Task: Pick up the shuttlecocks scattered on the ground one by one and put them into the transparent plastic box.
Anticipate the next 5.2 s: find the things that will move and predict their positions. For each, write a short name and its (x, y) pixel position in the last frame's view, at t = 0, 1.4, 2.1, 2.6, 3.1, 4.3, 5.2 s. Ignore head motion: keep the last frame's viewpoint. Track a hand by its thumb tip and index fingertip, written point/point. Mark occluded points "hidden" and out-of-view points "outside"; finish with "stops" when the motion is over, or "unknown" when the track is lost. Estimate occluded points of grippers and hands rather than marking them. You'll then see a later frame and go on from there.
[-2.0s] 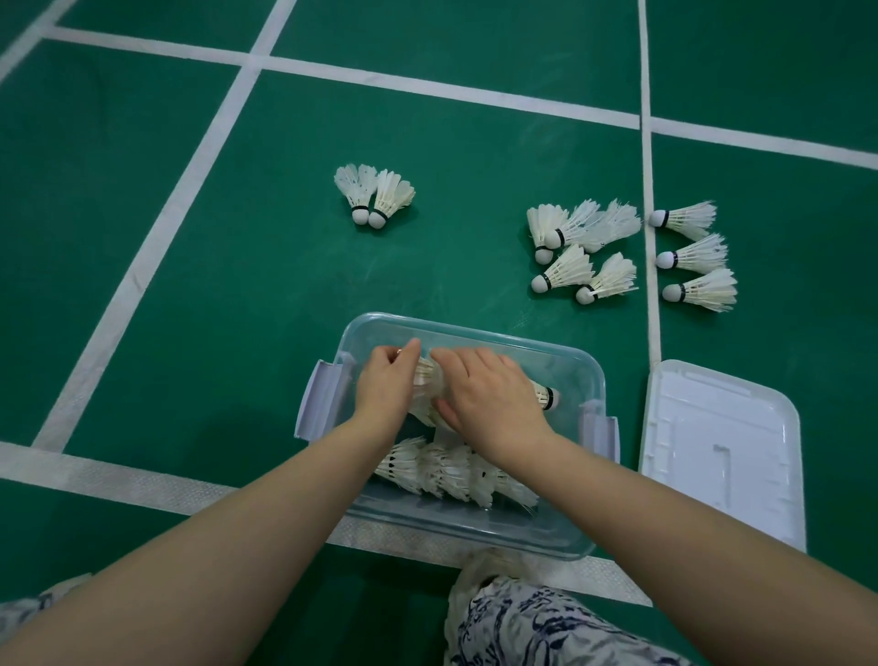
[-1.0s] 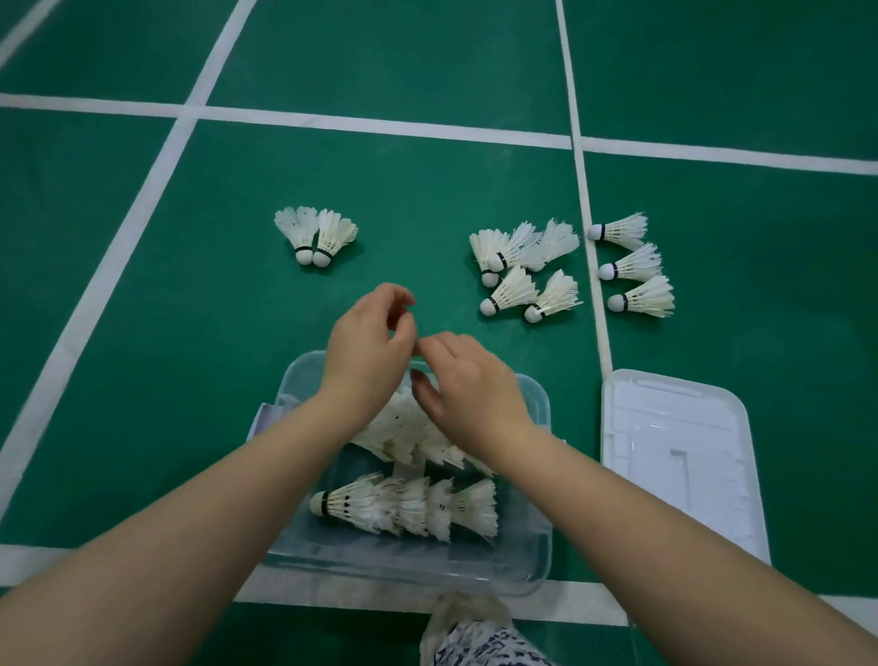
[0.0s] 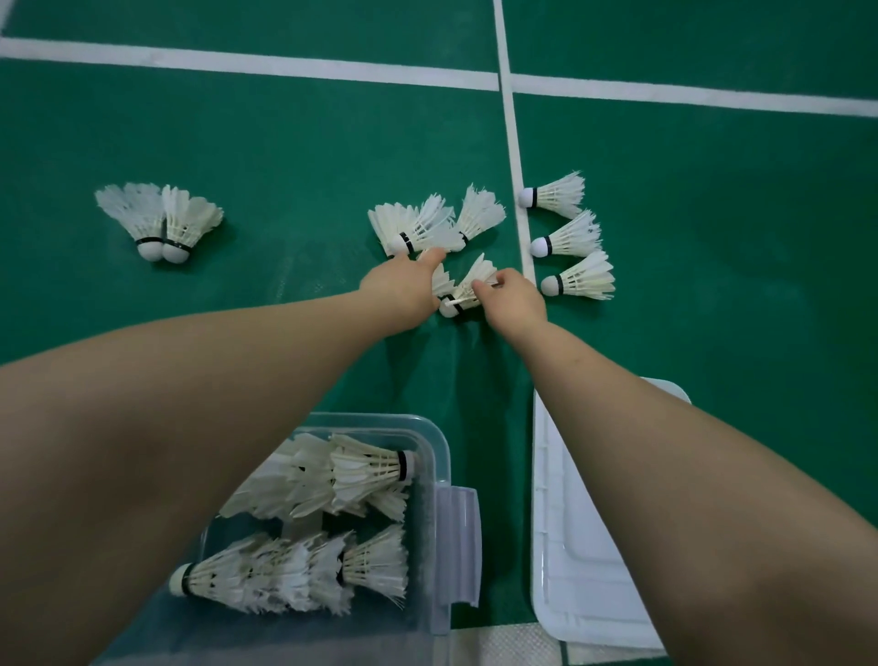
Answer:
white feather shuttlecock: (439, 283) (234, 405) (215, 565) (251, 558) (291, 570) (307, 606) (307, 606)
white feather shuttlecock: (469, 287) (282, 353) (313, 576) (329, 588) (340, 589) (371, 602) (371, 602)
white feather shuttlecock: (425, 227) (330, 349) (343, 335) (343, 335) (343, 335) (343, 335) (275, 319)
left hand: (435, 292)/(438, 251) (257, 413)/(201, 367) (221, 581)/(189, 492) (244, 570)/(226, 516) (309, 582)/(280, 537) (343, 323)/(323, 289) (253, 320)/(275, 315)
right hand: (475, 278)/(489, 281) (259, 353)/(293, 358) (344, 622)/(286, 547) (368, 593)/(310, 521) (357, 604)/(336, 542) (417, 296)/(419, 305) (378, 242)/(428, 211)

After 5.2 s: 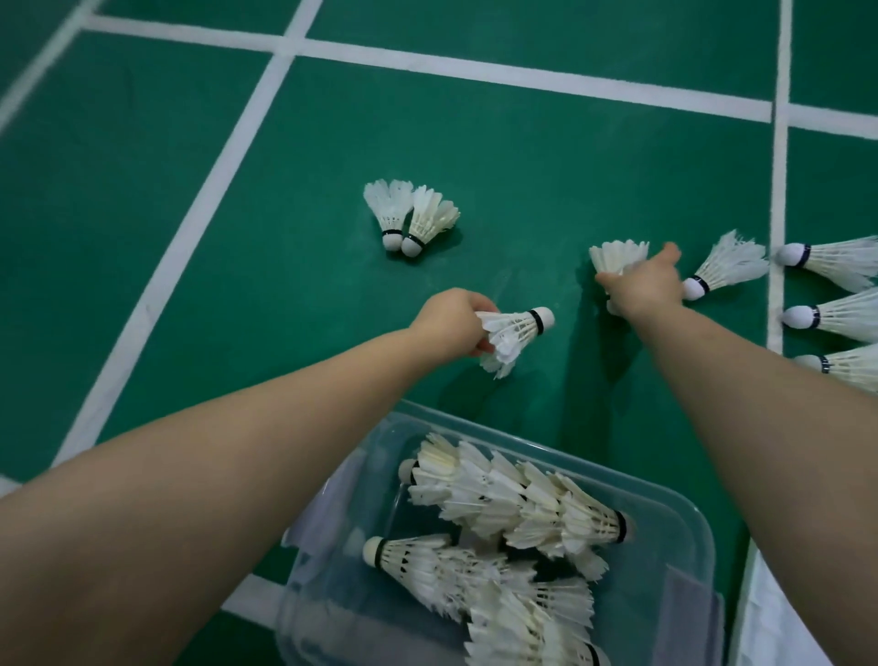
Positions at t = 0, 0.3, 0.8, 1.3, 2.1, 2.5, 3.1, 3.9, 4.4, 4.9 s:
white feather shuttlecock: (513, 336) (506, 329) (423, 420) (434, 596) (466, 614) stops
white feather shuttlecock: (617, 266) (608, 257) (550, 364) (482, 418) (428, 503) (425, 520) (383, 553) (445, 583) (442, 595) (442, 595)
left hand: (481, 329)/(500, 329) (478, 330)/(493, 321) (413, 399)/(431, 395) (402, 536)/(459, 547) (400, 519)/(415, 486) (420, 538)/(416, 492) (378, 561)/(366, 564) (440, 616)/(444, 622) (502, 461)/(499, 446) (579, 336)/(568, 324)
right hand: (605, 274)/(666, 250) (584, 270)/(638, 229) (516, 393)/(579, 287) (448, 444)/(489, 341) (393, 552)/(426, 430) (386, 571)/(413, 446) (417, 596)/(426, 504) (413, 617)/(434, 526) (471, 567)/(467, 514) (727, 294)/(765, 287)

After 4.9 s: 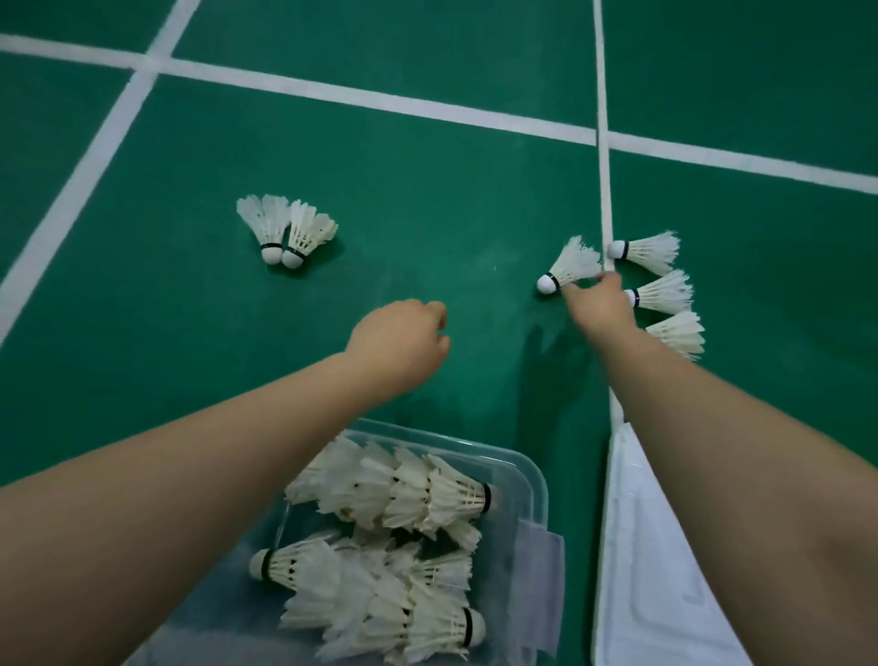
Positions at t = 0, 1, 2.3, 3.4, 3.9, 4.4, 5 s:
white feather shuttlecock: (571, 265) (402, 310) (298, 579) (257, 594) hidden hidden hidden
white feather shuttlecock: (266, 225) (266, 225) (266, 225) (266, 225) (266, 225) (285, 217) (295, 225)
white feather shuttlecock: (307, 233) (307, 233) (307, 233) (307, 233) (307, 233) (304, 236) (302, 265)
left hand: (440, 326)/(434, 318) (402, 299)/(353, 227) (310, 518)/(303, 495) (272, 413)/(285, 412) (273, 251)/(253, 226) (295, 242)/(272, 202) (298, 253)/(282, 249)
right hand: (564, 283)/(595, 275) (402, 350)/(426, 253) (375, 575)/(370, 565) (415, 400)/(410, 395) (323, 242)/(339, 215) (293, 227)/(316, 236) (301, 251)/(315, 274)

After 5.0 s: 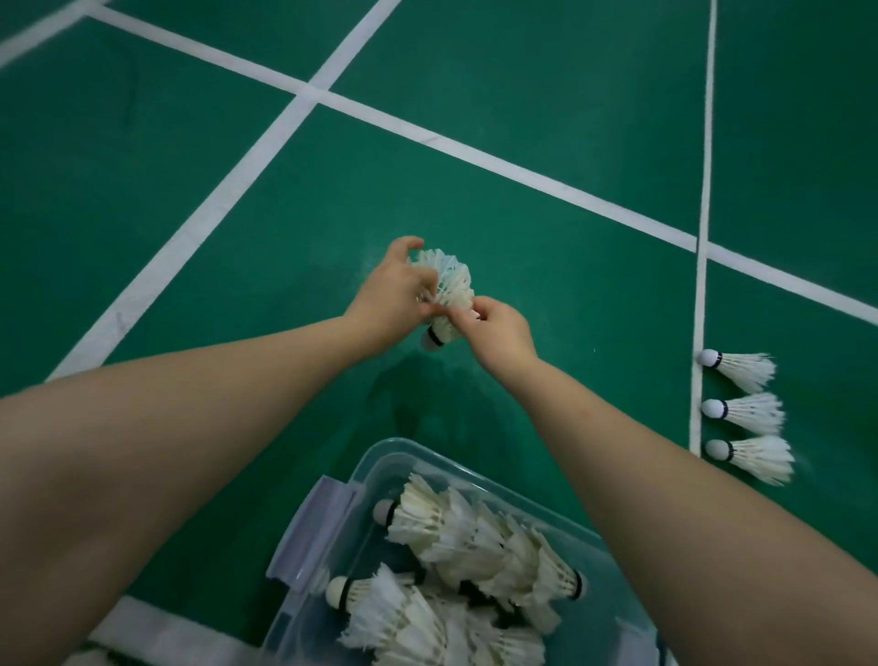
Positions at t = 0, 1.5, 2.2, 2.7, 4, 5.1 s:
white feather shuttlecock: (442, 279) (426, 533) (462, 552) (391, 573) hidden hidden
white feather shuttlecock: (450, 320) (416, 610) hidden hidden hidden hidden
white feather shuttlecock: (745, 412) (745, 412) (745, 412) (745, 412) (745, 412) (713, 407)
white feather shuttlecock: (753, 456) (753, 456) (753, 456) (753, 456) (753, 456) (702, 427)
left hand: (443, 306)/(426, 298) (404, 571)/(429, 466) (437, 596)/(452, 460) (371, 615)/(399, 510) (695, 462)/(696, 425) (658, 458)/(657, 422)
right hand: (449, 306)/(458, 330) (383, 597)/(402, 633) (477, 575)/(477, 589) (378, 601)/(387, 560) (695, 481)/(688, 460) (700, 436)/(711, 402)

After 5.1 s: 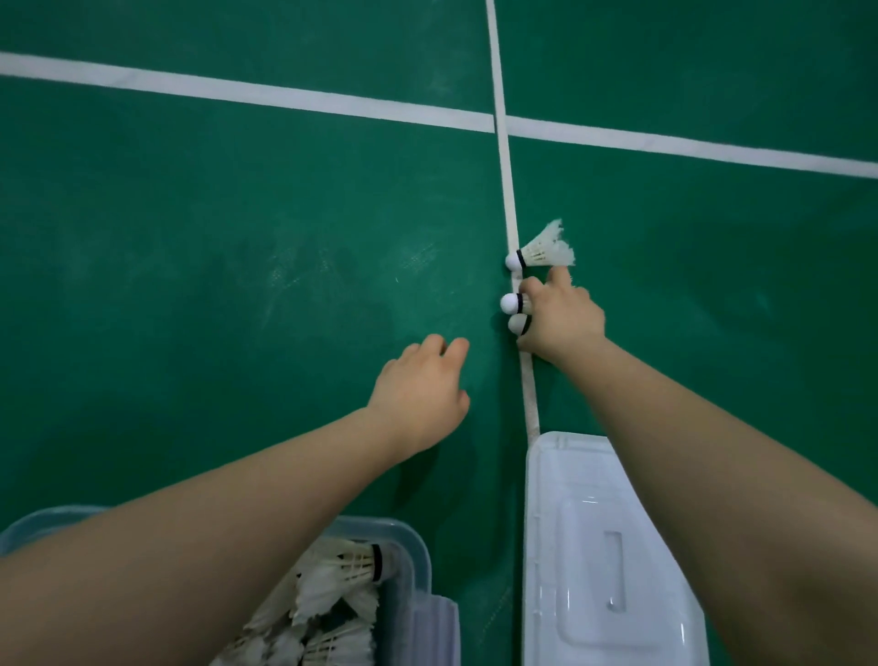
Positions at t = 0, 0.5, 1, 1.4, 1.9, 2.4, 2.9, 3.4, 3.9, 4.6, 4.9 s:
white feather shuttlecock: (530, 301) (419, 384) (68, 597) (30, 662) (29, 638) outside outside outside outside outside outside
white feather shuttlecock: (528, 324) (413, 420) (143, 625) outside outside outside hidden hidden hidden hidden hidden
left hand: (460, 383)/(459, 343) (401, 347)/(401, 343) (30, 540)/(68, 566) (69, 643)/(51, 629) (43, 652)/(72, 575) outside/(122, 592) outside/(236, 618) (203, 652)/(224, 564) outside/(236, 576) (408, 414)/(411, 370) (416, 340)/(410, 313)
right hand: (524, 336)/(529, 296) (391, 441)/(404, 356) outside/(148, 560) outside outside outside outside outside outside (420, 369)/(419, 366) (497, 330)/(503, 302)

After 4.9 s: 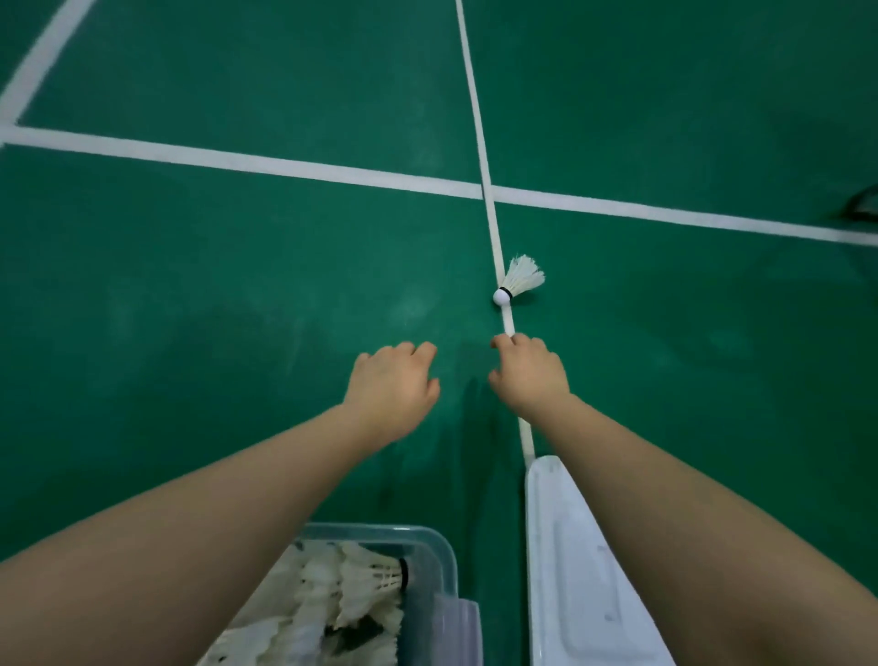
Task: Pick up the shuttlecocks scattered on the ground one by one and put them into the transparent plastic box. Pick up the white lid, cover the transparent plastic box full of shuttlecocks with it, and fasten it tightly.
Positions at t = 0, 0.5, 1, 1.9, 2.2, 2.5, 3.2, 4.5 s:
white feather shuttlecock: (519, 279) (516, 272) (519, 304) (405, 459) (376, 617) (350, 647) (362, 631) (330, 652)
white plastic lid: (590, 584) (590, 584) (590, 584) (590, 584) (590, 584) (590, 584) (590, 584) (604, 534)
left hand: (434, 374)/(426, 351) (401, 378)/(389, 359) (398, 394)/(386, 374) (324, 513)/(319, 459) (289, 599)/(288, 536) outside/(313, 586) outside/(346, 603) (553, 569)/(536, 566)
right hand: (498, 365)/(501, 341) (514, 303)/(500, 266) (534, 300)/(533, 295) (386, 496)/(415, 430) (375, 651)/(384, 584) outside/(351, 618) outside/(366, 608) (694, 565)/(682, 597)

